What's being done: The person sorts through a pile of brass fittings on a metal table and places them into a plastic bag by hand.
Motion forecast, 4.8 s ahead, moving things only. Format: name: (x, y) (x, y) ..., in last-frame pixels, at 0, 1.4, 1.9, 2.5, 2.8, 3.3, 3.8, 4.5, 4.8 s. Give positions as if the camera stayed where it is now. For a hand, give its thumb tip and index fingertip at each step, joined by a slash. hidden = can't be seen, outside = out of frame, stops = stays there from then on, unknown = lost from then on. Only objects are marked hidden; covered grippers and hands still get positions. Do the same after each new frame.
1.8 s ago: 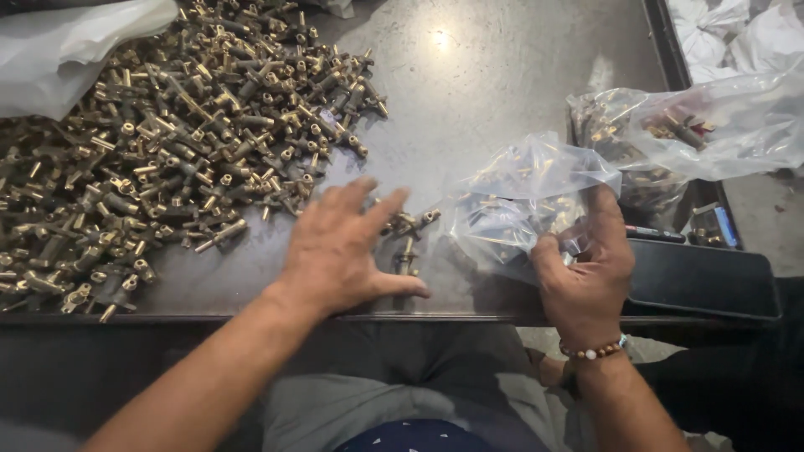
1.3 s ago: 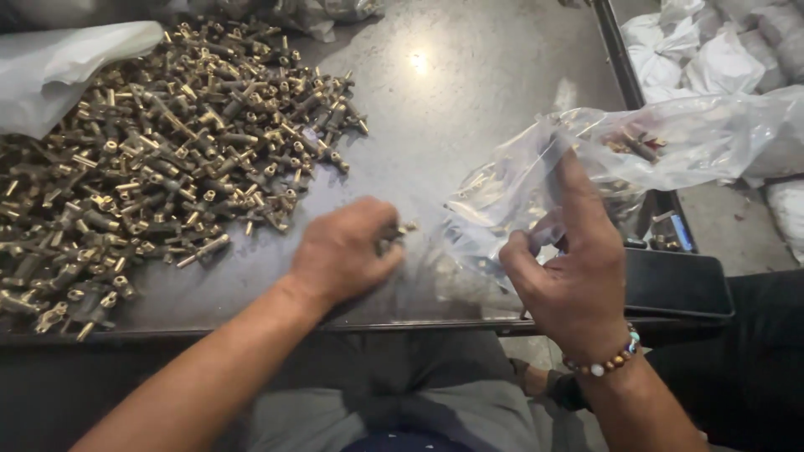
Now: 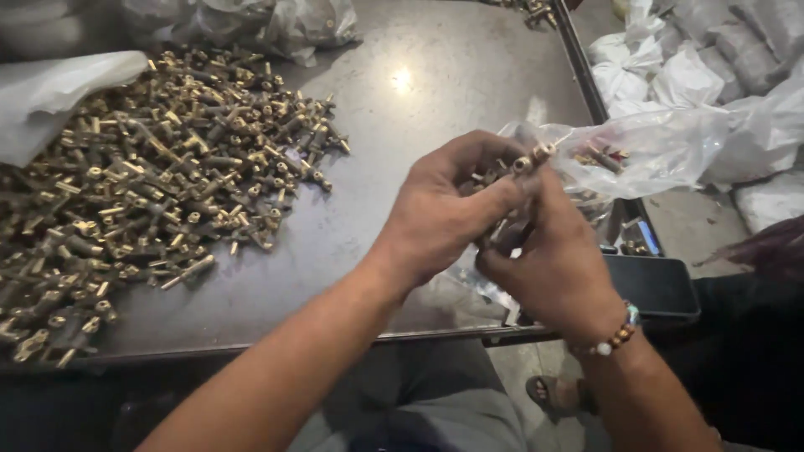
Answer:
clear plastic bag of brass fittings: (509, 220) (464, 228) (465, 223) (470, 223) (470, 222) (465, 221) (447, 218) (445, 215) (470, 230)
handful of brass fittings: hidden (327, 282) (330, 280) (342, 274) (351, 269) (334, 258) (342, 264) (330, 211) (438, 205)
left hand: (526, 187)/(525, 167) (284, 298)/(298, 250) (316, 318)/(331, 241) (352, 229)/(354, 199) (378, 272)/(379, 231) (339, 237)/(339, 211) (357, 285)/(351, 267) (348, 221)/(343, 209) (463, 210)/(467, 172)
right hand: (476, 246)/(508, 152) (469, 268)/(504, 197) (469, 265)/(502, 197) (474, 262)/(504, 199) (473, 263)/(502, 198) (472, 263)/(498, 200) (473, 248)/(497, 162) (462, 237)/(477, 145) (467, 237)/(487, 138)

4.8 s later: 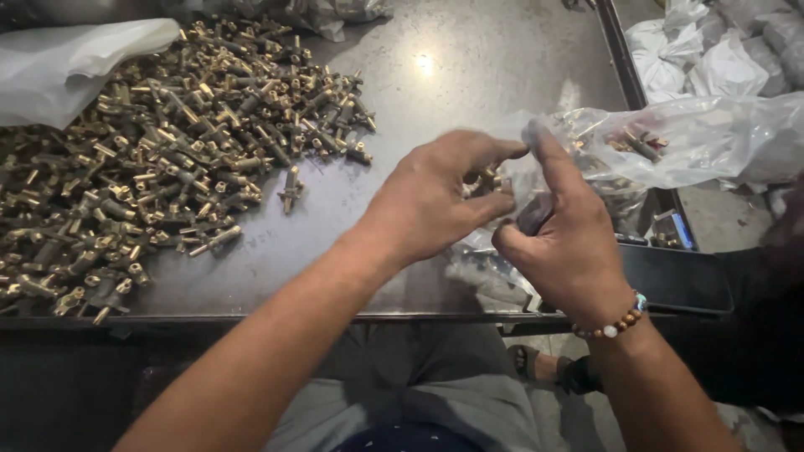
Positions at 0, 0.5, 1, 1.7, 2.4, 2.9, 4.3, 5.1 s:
clear plastic bag of brass fittings: (509, 213) (495, 190) (504, 197) (482, 195) (479, 202) (481, 206) (468, 191) (485, 187)
single brass fitting: (350, 279) (353, 266) (444, 183) hidden hidden hidden hidden hidden
handful of brass fittings: hidden hidden hidden hidden (350, 232) (357, 237) (372, 239) hidden
left hand: (508, 191)/(515, 152) (364, 284)/(362, 261) (456, 195)/(444, 181) (340, 156)/(329, 125) (327, 239)/(339, 181) (354, 250)/(343, 208) (385, 258)/(379, 228) (441, 188)/(449, 164)
right hand: (505, 221)/(534, 118) (510, 229)/(552, 117) (514, 231)/(553, 126) (496, 233)/(539, 149) (497, 247)/(547, 172) (498, 244)/(548, 172) (500, 222)/(541, 129) (513, 212)/(550, 123)

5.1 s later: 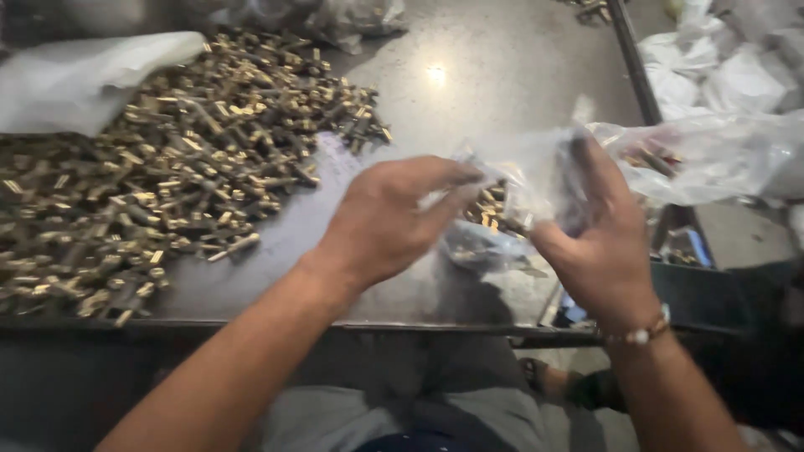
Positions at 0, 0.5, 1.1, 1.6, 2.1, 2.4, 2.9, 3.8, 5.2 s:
clear plastic bag of brass fittings: (509, 201) (498, 216) (497, 216) (496, 212) (500, 214) (497, 214) (497, 212) (497, 214) (489, 212)
handful of brass fittings: hidden hidden (326, 213) (366, 250) (366, 250) (369, 251) (371, 262) (372, 269) (374, 234)
left hand: (469, 201)/(476, 178) (300, 191)/(309, 170) (315, 240)/(334, 179) (301, 255)/(308, 235) (336, 246)/(331, 219) (368, 267)/(364, 211) (355, 280)/(358, 236) (392, 317)/(379, 229) (395, 263)/(400, 223)
right hand: (537, 225)/(575, 139) (519, 261)/(547, 200) (516, 263)/(555, 201) (516, 261)/(548, 201) (518, 259)/(544, 199) (518, 261)/(548, 202) (518, 260)/(548, 198) (518, 261)/(545, 202) (526, 251)/(570, 161)

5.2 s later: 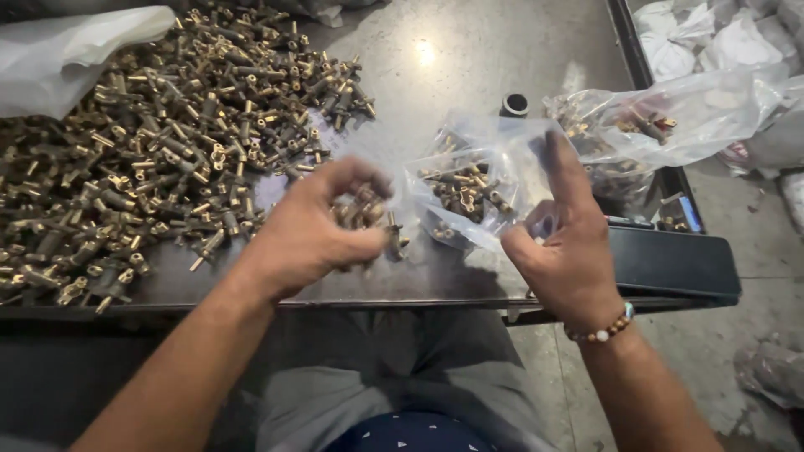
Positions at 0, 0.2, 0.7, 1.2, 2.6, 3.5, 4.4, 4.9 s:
clear plastic bag of brass fittings: (477, 186) (506, 182) (491, 202) (493, 205) (474, 195) (468, 198) (481, 189) (481, 161)
handful of brass fittings: (361, 211) (469, 160) hidden hidden hidden hidden hidden hidden
handful of brass fittings: hidden hidden (319, 161) (386, 220) (389, 232) (368, 229) (449, 189) hidden
left hand: (382, 240)/(387, 199) (501, 188)/(510, 125) (314, 167)/(324, 114) (351, 240)/(385, 166) (410, 260)/(402, 213) (383, 246)/(376, 207) (458, 208)/(479, 152) (395, 96)/(394, 117)
right hand: (516, 224)/(560, 130) (504, 215)/(545, 104) (524, 231)/(571, 156) (522, 235)/(566, 169) (513, 220)/(552, 128) (504, 219)/(537, 129) (510, 226)/(525, 129) (551, 125)/(577, 27)

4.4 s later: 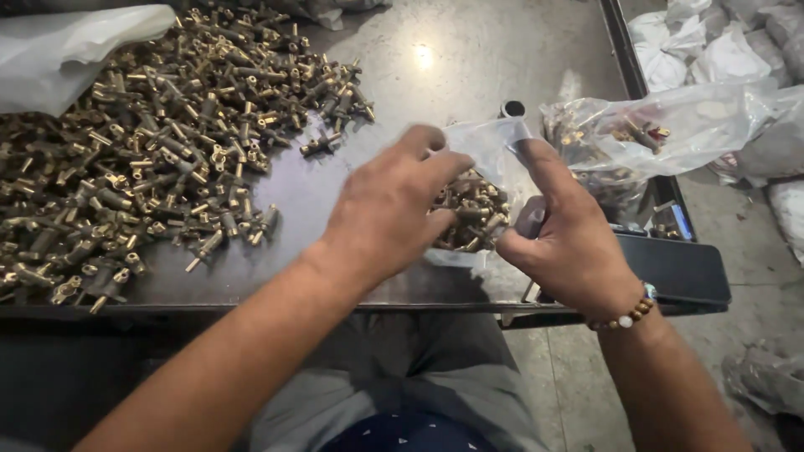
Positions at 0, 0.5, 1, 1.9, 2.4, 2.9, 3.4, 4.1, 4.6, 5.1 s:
clear plastic bag of brass fittings: (477, 195) (481, 167) (463, 194) (462, 194) (461, 200) (463, 193) (459, 195) (462, 199) (470, 166) outside
handful of brass fittings: hidden hidden (255, 236) (359, 260) (382, 262) (407, 261) (383, 249) (453, 205) hidden hidden
left hand: (455, 214)/(476, 158) (394, 101)/(392, 122) (254, 264)/(246, 226) (325, 276)/(325, 232) (382, 283)/(380, 239) (416, 285)/(422, 243) (396, 274)/(392, 238) (452, 203)/(447, 152) (403, 87)/(381, 118) outside
right hand: (506, 232)/(522, 136) (548, 133)/(576, 38) (490, 239)/(520, 170) (492, 239)/(521, 169) (495, 240)/(524, 160) (495, 228)/(520, 151) (494, 232)/(511, 153) (485, 232)/(510, 141) (544, 143)/(561, 55) unknown

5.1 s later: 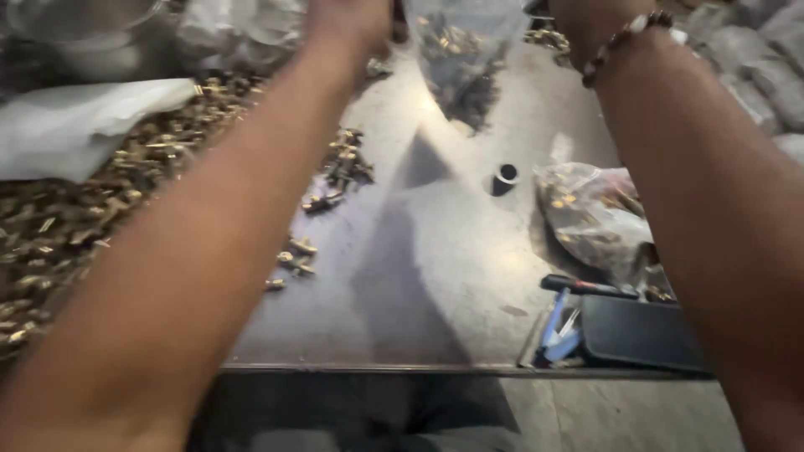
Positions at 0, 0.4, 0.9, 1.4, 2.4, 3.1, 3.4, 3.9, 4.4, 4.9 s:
clear plastic bag of brass fittings: (462, 56) (443, 92) stops
empty clear plastic bag: hidden hidden hidden hidden hidden (506, 176) (476, 146) (449, 210) (476, 244) (491, 245)
handful of brass fittings: hidden (285, 258) (285, 258) (285, 258) (285, 258) (285, 258) (285, 258) (285, 258) (330, 249) (374, 240)
left hand: (411, 22)/(408, 41) (193, 111)/(179, 99) (101, 103)/(67, 80) (135, 114)/(127, 104) unknown

